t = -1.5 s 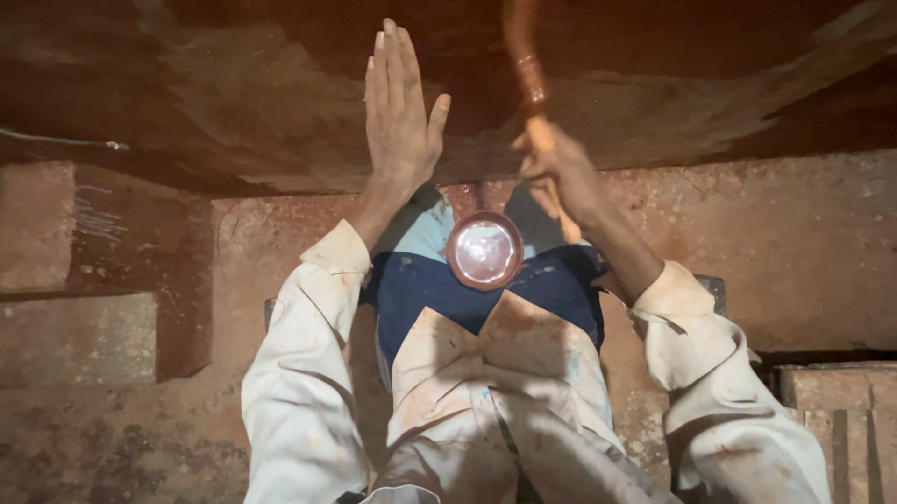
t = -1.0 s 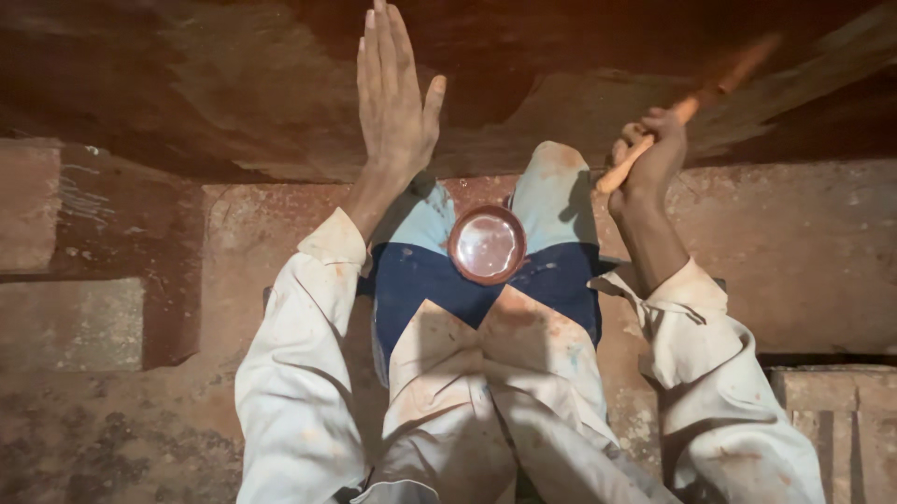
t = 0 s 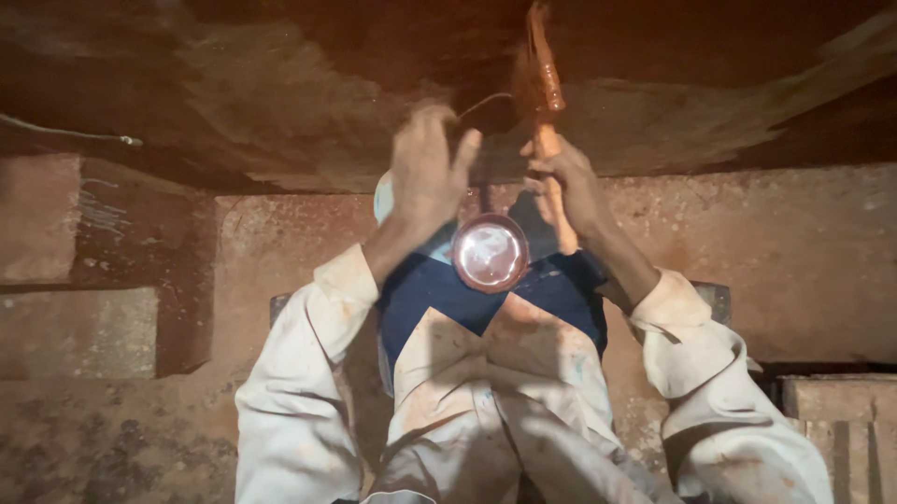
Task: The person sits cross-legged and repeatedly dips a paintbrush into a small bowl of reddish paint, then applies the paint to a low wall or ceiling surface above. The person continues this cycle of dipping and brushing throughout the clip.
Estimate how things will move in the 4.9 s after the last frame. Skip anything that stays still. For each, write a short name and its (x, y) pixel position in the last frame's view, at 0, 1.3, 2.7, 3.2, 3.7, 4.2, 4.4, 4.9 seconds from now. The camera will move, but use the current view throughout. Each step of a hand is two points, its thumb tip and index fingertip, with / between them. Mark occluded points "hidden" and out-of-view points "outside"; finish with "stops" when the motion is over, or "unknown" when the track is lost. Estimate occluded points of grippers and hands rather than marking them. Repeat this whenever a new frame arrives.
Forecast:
wide orange paintbrush: (548, 119) (502, 115) (511, 104) (432, 110) (532, 136) (383, 130) (447, 99) (411, 126)
left hand: (475, 137)/(443, 120) (515, 148)/(514, 152) (518, 147)/(515, 148) (462, 135)/(462, 146) (521, 179)/(518, 177) (430, 132)/(424, 137) (493, 145)/(475, 134) (447, 130)/(451, 152)
right hand: (545, 164)/(534, 154) (693, 56)/(675, 47) (682, 50)/(683, 32) (721, 54)/(719, 36) (682, 61)/(679, 43) (708, 60)/(700, 43) (686, 62)/(680, 46) (686, 66)/(679, 49)

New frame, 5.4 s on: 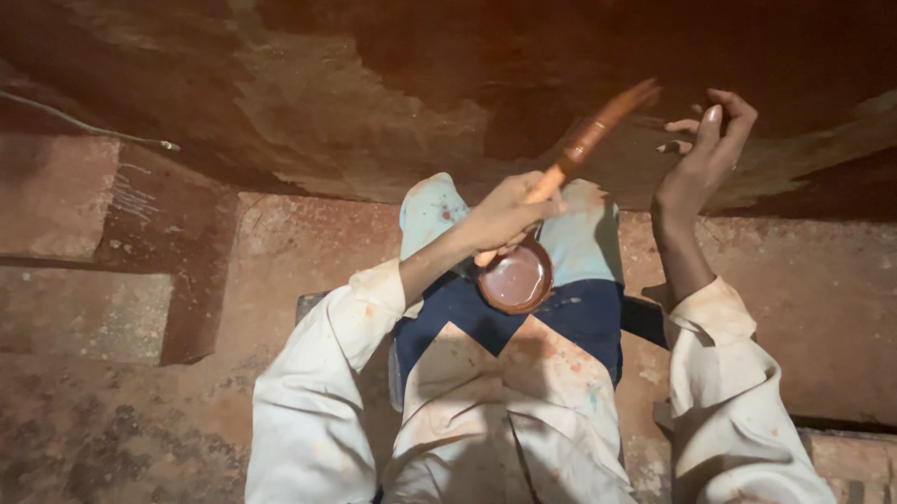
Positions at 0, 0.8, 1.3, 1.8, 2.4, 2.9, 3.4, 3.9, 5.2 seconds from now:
wide orange paintbrush: (563, 168) (467, 133) (476, 148) (506, 165) (520, 137) (524, 134) (522, 155) (545, 108) (471, 134)
left hand: (559, 204)/(551, 204) (495, 153)/(488, 166) (493, 158)/(493, 174) (517, 173)/(514, 184) (515, 159)/(519, 166) (517, 150)/(524, 159) (518, 174)/(522, 184) (536, 136)/(537, 144) (468, 154)/(476, 173)
right hand: (717, 112)/(711, 95) (705, 116)/(702, 98) (707, 114)/(704, 98) (651, 123)/(667, 97) (592, 121)/(642, 68) (607, 121)/(655, 62) (608, 122)/(661, 67) (612, 125)/(659, 70) (593, 135)/(635, 84)

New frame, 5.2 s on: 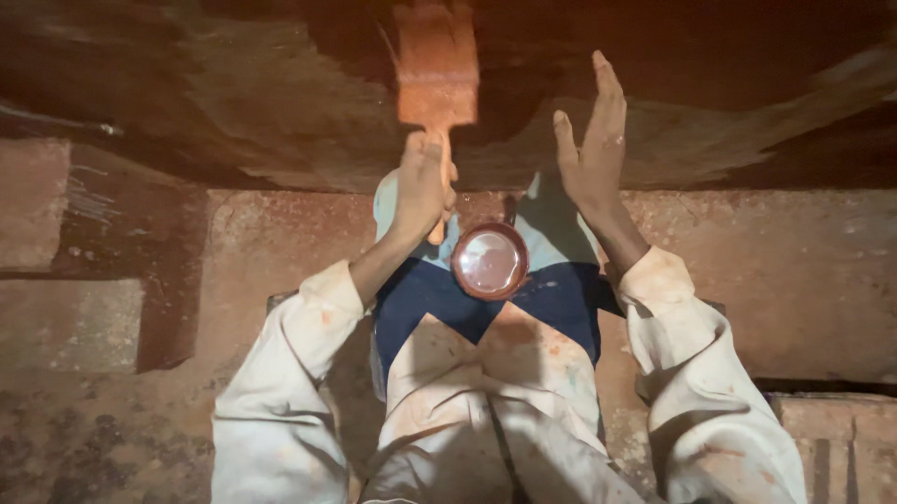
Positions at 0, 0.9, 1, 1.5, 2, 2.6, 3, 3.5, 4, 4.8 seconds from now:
wide orange paintbrush: (437, 118) (437, 126) (444, 153) (406, 110) (385, 89) (394, 142) (385, 132) (351, 84) (358, 149) (605, 152)
left hand: (435, 138)/(445, 157) (433, 143)/(441, 154) (438, 156)/(446, 167) (404, 131)/(414, 139) (378, 105)/(389, 121) (388, 145)/(395, 164) (376, 125)/(386, 148) (341, 99)/(351, 112) (350, 141)/(353, 164) (496, 175)/(494, 126)
right hand: (561, 113)/(601, 59) (562, 111)/(590, 68) (562, 110)/(591, 68) (567, 107)/(595, 68) (566, 105)/(592, 68) (582, 100)/(603, 71) (585, 103)/(585, 89) (596, 96)/(595, 84) (584, 108)/(583, 103) (586, 141)/(573, 146)

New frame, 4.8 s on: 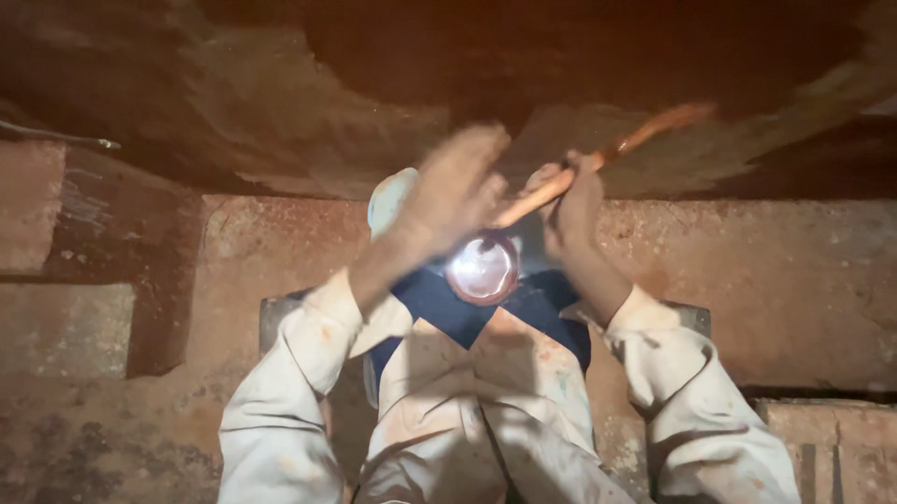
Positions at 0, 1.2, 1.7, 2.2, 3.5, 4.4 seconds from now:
wide orange paintbrush: (596, 162) (639, 114) (654, 125) (494, 171) (669, 118) (674, 102)
left hand: (489, 183)/(488, 135) (422, 99)/(371, 36) (429, 101)/(380, 37) (411, 97)/(364, 36) (383, 76)/(335, 14) (402, 84)/(348, 21)
right hand: (577, 151)/(565, 156) (628, 130)/(611, 138) (636, 126)/(631, 139) (496, 184)/(493, 193) (642, 97)/(626, 110) (648, 115)/(642, 124)

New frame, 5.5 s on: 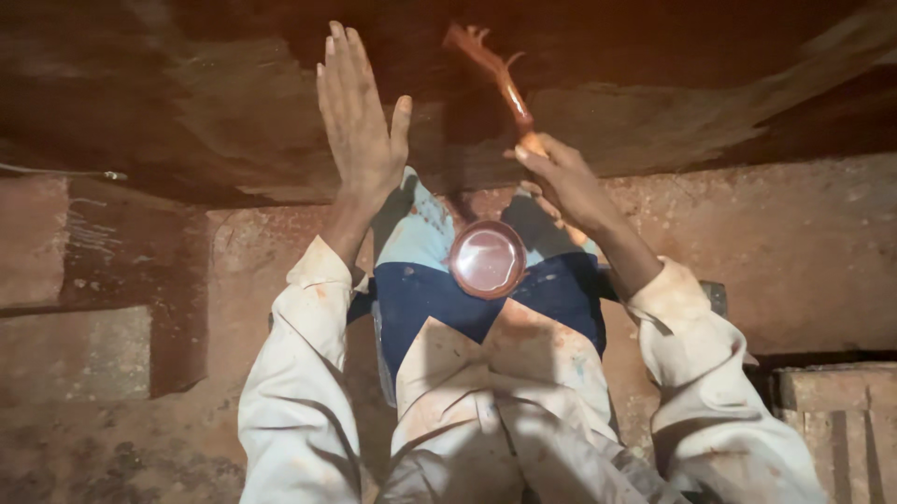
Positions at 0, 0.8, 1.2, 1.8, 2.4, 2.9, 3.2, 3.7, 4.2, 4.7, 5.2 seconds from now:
wide orange paintbrush: (526, 129) (518, 136) (714, 108) (572, 110) (562, 116) (560, 120) (560, 120) (543, 131) (584, 115) (598, 99) (689, 99)
left hand: (408, 93)/(349, 34) (408, 94)/(352, 34) (405, 91)/(350, 32) (476, 156)/(478, 131) (492, 170)/(495, 155) (471, 150)/(462, 148) (480, 159)/(483, 153) (487, 190)/(487, 189) (481, 184)/(475, 186) (391, 79)/(347, 36) (357, 71)/(331, 43)
right hand: (533, 148)/(519, 152) (525, 153)/(510, 162) (692, 101)/(675, 107) (534, 165)/(539, 126) (529, 181)/(532, 137) (531, 185)/(531, 140) (530, 186)/(532, 142) (531, 201)/(519, 158) (572, 157)/(562, 134) (571, 142)/(570, 125) (636, 118)/(643, 102)

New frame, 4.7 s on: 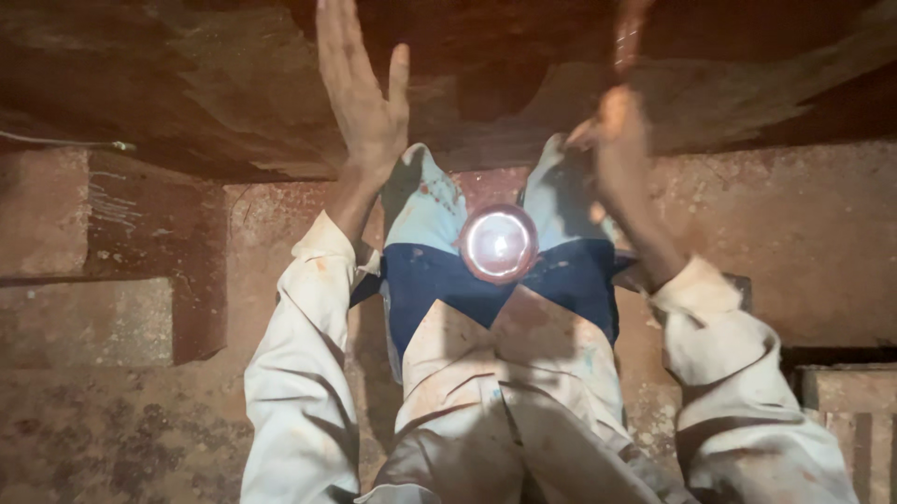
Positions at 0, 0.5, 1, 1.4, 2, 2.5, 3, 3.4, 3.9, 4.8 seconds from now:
wide orange paintbrush: (622, 77) (725, 77) (538, 111) (701, 67) (651, 88) (495, 99) (647, 29) (503, 126) outside (349, 11)
left hand: (399, 54)/(351, 8) (364, 46)/(335, 16) (407, 68)/(349, 13) (403, 64)/(341, 12) (382, 64)/(323, 5) (374, 57)/outside (369, 60)/outside (370, 57)/outside (369, 52)/outside (272, 45)/outside
right hand: (591, 123)/(591, 106) (663, 98)/(672, 80) (523, 155)/(524, 133) (669, 86)/(654, 89) (623, 102)/(615, 97) (518, 133)/(499, 115) (624, 67)/(617, 52) (505, 161)/(502, 142) (498, 93)/(530, 4) (338, 78)/outside

